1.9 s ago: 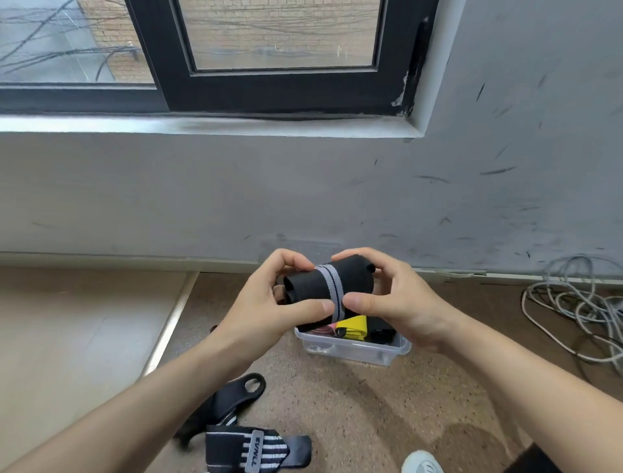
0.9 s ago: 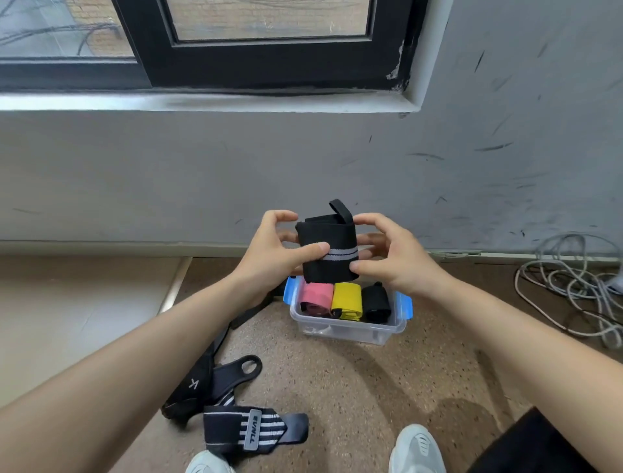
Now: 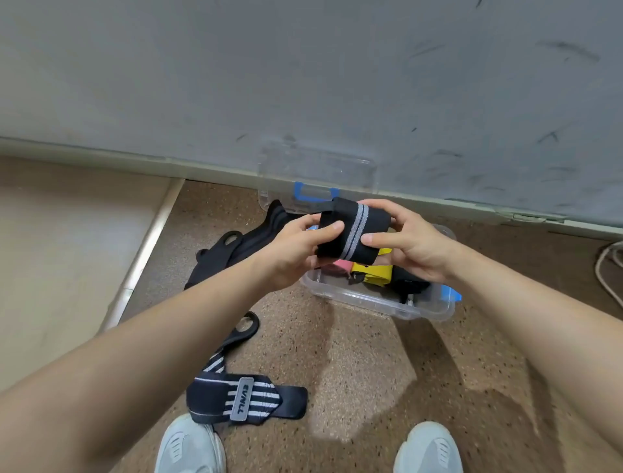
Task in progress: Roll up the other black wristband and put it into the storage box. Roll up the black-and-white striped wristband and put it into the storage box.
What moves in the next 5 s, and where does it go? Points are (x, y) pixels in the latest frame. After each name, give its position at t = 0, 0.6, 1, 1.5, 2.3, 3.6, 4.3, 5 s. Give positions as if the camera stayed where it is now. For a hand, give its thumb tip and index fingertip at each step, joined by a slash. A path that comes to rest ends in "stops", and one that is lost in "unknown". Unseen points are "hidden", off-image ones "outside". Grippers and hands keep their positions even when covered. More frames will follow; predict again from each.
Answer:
rolled black wristband with light gray center stripes: (354, 231) (341, 281) (331, 290) (331, 287) (334, 278) stops
black K-logo wrist brace with thumb hole: (214, 258) (214, 258) (214, 258) (214, 258) (187, 291) (214, 316) (234, 352) (208, 325)
black K-logo wrist brace with thumb hole: (237, 332) (237, 332) (237, 332) (237, 332) (222, 333) (248, 331) (287, 354) (306, 337)
left hand: (340, 230)/(341, 223) (312, 285)/(308, 243) (308, 297)/(307, 252) (309, 292)/(306, 250) (224, 323)/(221, 303) (225, 349)/(260, 322) (260, 299)/(253, 310) (173, 290)/(165, 300)
right hand: (362, 245)/(355, 210) (355, 285)/(344, 263) (339, 300)/(333, 275) (349, 299)/(340, 285) (288, 361)/(297, 349) (254, 305)/(259, 298) (294, 329)/(299, 344) (363, 335)/(368, 339)

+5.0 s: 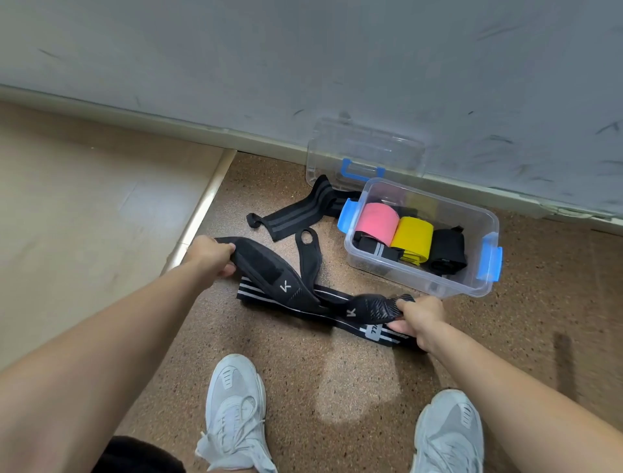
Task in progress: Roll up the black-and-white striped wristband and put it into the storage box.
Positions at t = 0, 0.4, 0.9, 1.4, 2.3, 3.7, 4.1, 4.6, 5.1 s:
black-and-white striped EVNLL wristband: (336, 314) (336, 314) (336, 314) (323, 291) (346, 266) (400, 340) (421, 370) (438, 379) hidden
black wristband with dark gray stripes: (304, 209) (304, 209) (304, 209) (304, 209) (311, 200) (309, 350) (320, 315) (326, 319) (332, 223)
black K-logo wrist brace with thumb hole: (268, 273) (287, 289) (257, 279) (247, 272) (208, 322) stops
black K-logo wrist brace with thumb hole: (341, 304) (350, 296) (339, 263) (288, 237) (277, 292) stops
left hand: (231, 245)/(223, 252) (285, 266)/(275, 257) (305, 268)/(298, 270) (253, 256)/(244, 259) (323, 183)/(313, 177) (343, 310)/(334, 308) (324, 295)/(329, 292) (336, 294)/(342, 290) (350, 192)/(362, 193)
right hand: (398, 306)/(402, 310) (417, 306)/(420, 308) (396, 305)/(401, 293) (324, 320)/(323, 282) (365, 316)/(358, 313) (376, 332)/(379, 310) (434, 307)/(443, 309) (400, 328)/(396, 322) (456, 181)/(453, 228)

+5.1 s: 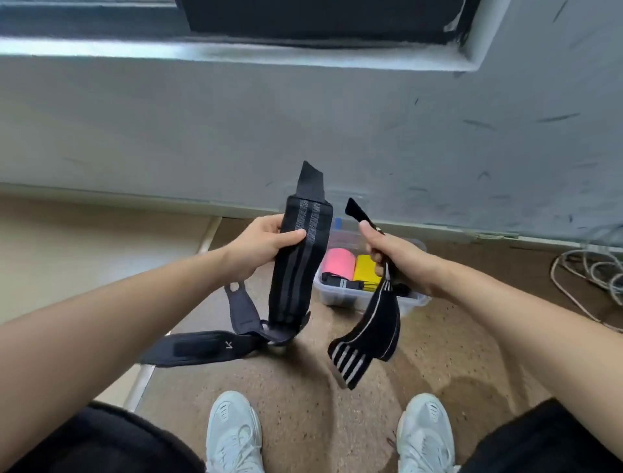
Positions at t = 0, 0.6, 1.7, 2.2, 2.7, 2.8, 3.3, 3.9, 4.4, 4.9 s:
black-and-white striped EVNLL wristband: (375, 322) (396, 260) (414, 246) (401, 250) (415, 218) (420, 213) (407, 209) (416, 211) (414, 211) (422, 192)
black wristband with dark gray stripes: (297, 258) (345, 260) (366, 249) (320, 188) (350, 260) (359, 266) (373, 287) (350, 260) (342, 261) (371, 269)
left hand: (302, 234)/(311, 234) (348, 230)/(363, 200) (377, 191)/(394, 178) (301, 137)/(311, 130) (357, 216)/(360, 226) (363, 226)/(363, 238) (378, 229)/(368, 249) (342, 199)/(334, 208) (364, 190)/(362, 200) (382, 212)/(388, 211)
right hand: (358, 219)/(366, 248) (402, 200)/(385, 192) (423, 173)/(415, 165) (416, 169)/(409, 173) (458, 149)/(446, 145) (457, 147)/(444, 143) (442, 148)/(430, 146) (464, 140)/(447, 140) (461, 141)/(442, 139) (463, 129)/(446, 125)

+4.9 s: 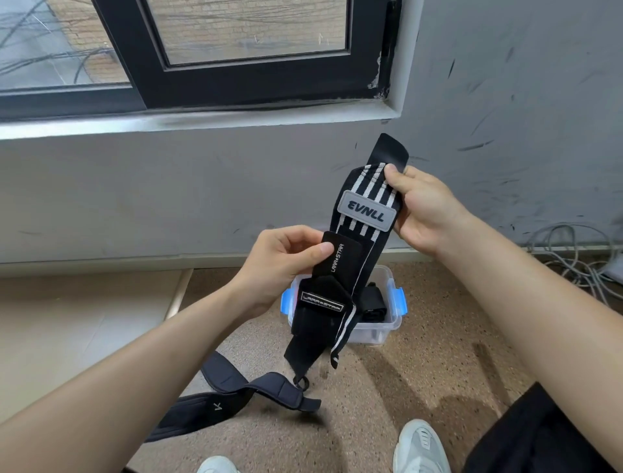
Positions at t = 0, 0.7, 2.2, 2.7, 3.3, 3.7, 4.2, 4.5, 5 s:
black-and-white striped EVNLL wristband: (362, 226) (353, 233) (321, 282) (304, 273) (322, 288) (326, 271) (331, 288) (332, 283) (316, 277)
black wristband with dark gray stripes: (321, 304) (324, 314) (324, 345) (313, 340) (299, 390) (296, 346) (305, 364) (314, 373) (302, 372)
left hand: (328, 250)/(332, 248) (337, 258)/(320, 226) (325, 253)/(324, 241) (300, 236)/(293, 225) (316, 250)/(312, 220) (313, 220)/(308, 206) (310, 245)/(312, 222) (307, 231)/(306, 202) (299, 239)/(305, 209)
right hand: (384, 171)/(371, 169) (367, 178)/(353, 178) (320, 264)/(321, 248) (314, 249)/(309, 239) (332, 249)/(324, 225) (339, 223)/(330, 197) (337, 233)/(327, 210) (337, 236)/(335, 208) (339, 217)/(323, 196)

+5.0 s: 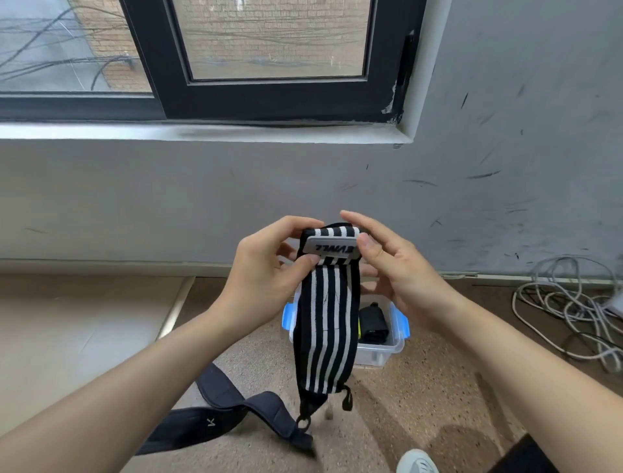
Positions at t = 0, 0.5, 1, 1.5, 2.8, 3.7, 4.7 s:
black-and-white striped EVNLL wristband: (328, 297) (332, 309) (336, 308) (325, 304) (316, 308) (329, 330) (332, 321)
black wristband with dark gray stripes: (310, 395) (309, 404) (311, 354) (302, 411) (303, 284) (329, 271) (324, 269)
left hand: (313, 258)/(321, 229) (316, 261)/(319, 235) (323, 267)/(333, 260) (320, 264)/(320, 242) (315, 271)/(320, 252) (325, 293)/(312, 237) (326, 273)/(316, 244)
right hand: (355, 239)/(339, 217) (344, 263)/(336, 230) (352, 258)/(347, 239) (353, 281)/(343, 267) (332, 288)/(327, 254) (336, 283)/(333, 247) (340, 260)/(325, 244)

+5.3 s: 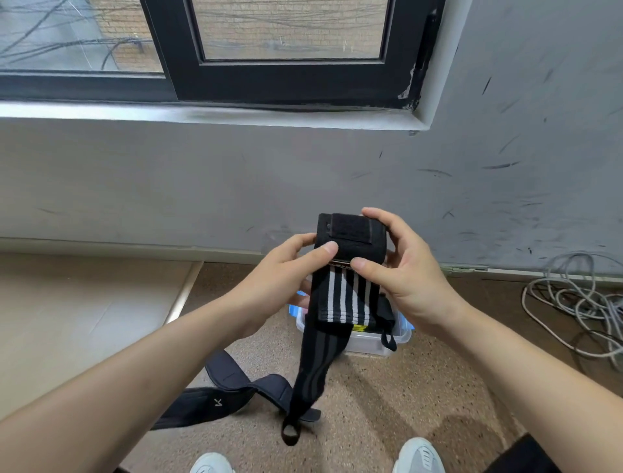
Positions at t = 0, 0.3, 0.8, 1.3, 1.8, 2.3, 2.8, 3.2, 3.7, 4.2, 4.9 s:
black-and-white striped EVNLL wristband: (348, 288) (344, 290) (334, 271) (341, 268) (347, 250) (352, 243) (349, 241) (353, 244) (349, 261) (361, 257) (350, 293)
black wristband with dark gray stripes: (346, 249) (344, 256) (328, 290) (336, 287) (342, 276) (350, 267) (354, 268) (355, 266) (349, 263) (361, 257) (350, 293)
left hand: (333, 246)/(337, 240) (333, 238)/(338, 240) (329, 251)/(327, 227) (330, 266)/(334, 222) (344, 230)/(340, 212) (347, 238)/(348, 213) (349, 263)/(349, 217) (352, 271)/(350, 208) (343, 254)/(339, 233) (348, 259)/(344, 223) (343, 299)/(335, 276)
right hand: (351, 262)/(360, 212) (347, 280)/(355, 229) (364, 226)/(340, 222) (355, 252)/(343, 231) (351, 271)/(353, 229) (368, 245)/(361, 208) (369, 229)/(363, 223) (362, 243)/(360, 220) (351, 283)/(366, 254) (371, 271)/(360, 231) (376, 305)/(373, 284)

